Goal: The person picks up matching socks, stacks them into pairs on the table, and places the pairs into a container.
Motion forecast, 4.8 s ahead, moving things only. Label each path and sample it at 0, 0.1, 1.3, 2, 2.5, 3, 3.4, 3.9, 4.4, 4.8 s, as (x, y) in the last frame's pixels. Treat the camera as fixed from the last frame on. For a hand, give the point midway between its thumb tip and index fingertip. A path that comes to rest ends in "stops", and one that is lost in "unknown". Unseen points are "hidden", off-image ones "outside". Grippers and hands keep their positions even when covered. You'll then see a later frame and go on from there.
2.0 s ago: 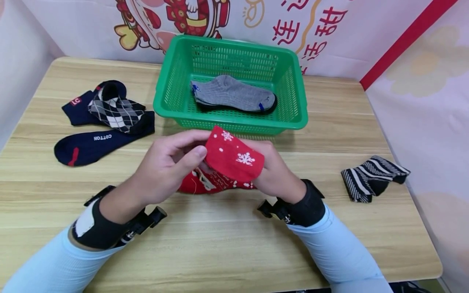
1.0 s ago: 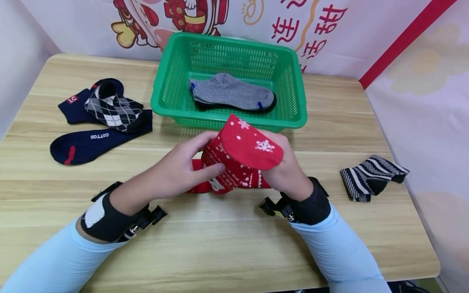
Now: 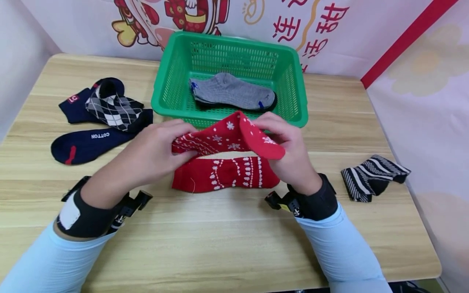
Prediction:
red snowflake sock: (227, 137) (225, 134) (221, 152) (229, 175) (229, 176) (225, 177) (223, 176) (221, 173) (225, 171) (225, 171)
left hand: (197, 147) (192, 144) (199, 142) (226, 182) (228, 164) (225, 170) (217, 164) (206, 164) (199, 163) (195, 163)
right hand: (245, 131) (245, 131) (240, 138) (236, 160) (238, 154) (225, 154) (231, 159) (243, 164) (250, 164) (248, 165)

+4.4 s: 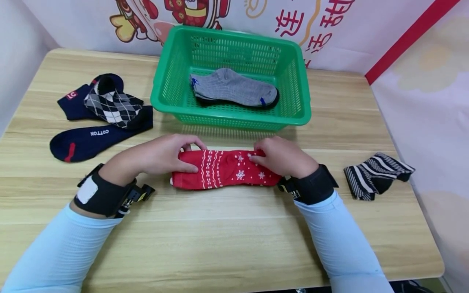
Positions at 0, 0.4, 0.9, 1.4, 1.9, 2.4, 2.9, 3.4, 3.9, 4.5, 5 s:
left hand: (199, 161) (196, 161) (193, 162) (191, 162) (203, 156) (217, 183) (208, 183) (203, 180) (208, 186) (206, 176) (203, 166)
right hand: (251, 162) (250, 163) (254, 161) (261, 159) (252, 153) (224, 179) (234, 178) (240, 177) (234, 181) (233, 180) (231, 167)

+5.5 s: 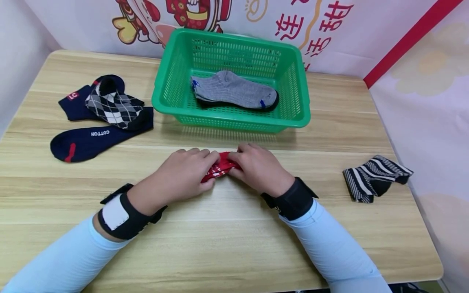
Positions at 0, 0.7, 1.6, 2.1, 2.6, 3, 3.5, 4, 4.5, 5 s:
red snowflake sock: (223, 164) (223, 166) (228, 167) (236, 101) (237, 84) (237, 89) (236, 92) (235, 93) (239, 94) (239, 94)
left hand: (212, 171) (207, 169) (190, 160) (188, 103) (202, 82) (204, 92) (203, 99) (202, 91) (166, 64) (123, 134)
right hand: (225, 166) (229, 169) (259, 169) (275, 106) (265, 94) (265, 98) (261, 103) (263, 98) (240, 98) (206, 166)

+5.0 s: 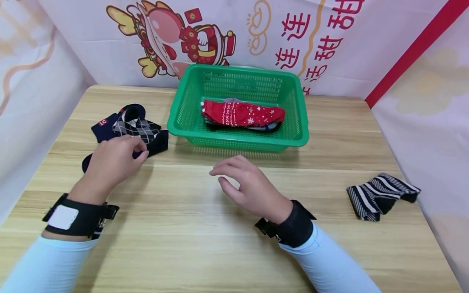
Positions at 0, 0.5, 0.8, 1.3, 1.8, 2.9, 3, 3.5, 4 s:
navy sock with red logo: (139, 151) (132, 155) (133, 152) (160, 144) (184, 160) (213, 188) (213, 184) (208, 176) (199, 174)
left hand: (142, 151) (143, 156) (143, 154) (150, 155) (172, 169) (213, 181) (219, 188) (217, 183) (206, 172)
right hand: (211, 177) (209, 188) (207, 194) (208, 192) (214, 177) (213, 174) (215, 169) (216, 171) (218, 192)

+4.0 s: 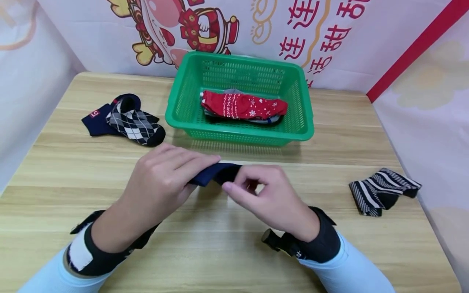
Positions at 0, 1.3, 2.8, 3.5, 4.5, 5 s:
navy sock with red logo: (218, 173) (216, 183) (226, 189) (226, 191) stops
left hand: (212, 168) (211, 174) (199, 197) (199, 201) (196, 192) (192, 159)
right hand: (224, 190) (212, 183) (245, 171) (244, 184) (234, 192) (234, 192)

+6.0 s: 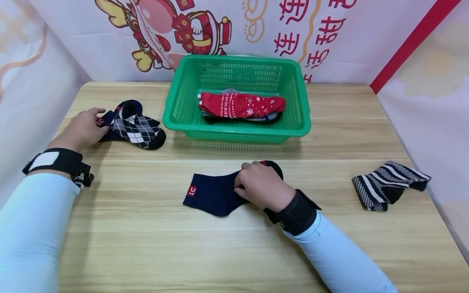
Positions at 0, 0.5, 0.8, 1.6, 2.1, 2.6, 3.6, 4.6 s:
navy sock with red logo: (110, 126) (109, 128) (101, 123) (77, 105) (83, 98) (162, 120) (219, 158) (220, 158)
left hand: (102, 117) (100, 124) (93, 119) (47, 92) (41, 62) (120, 83) (202, 140) (211, 146)
right hand: (234, 191) (234, 192) (234, 192) (234, 192) (233, 193) (234, 192) (231, 176) (207, 163)

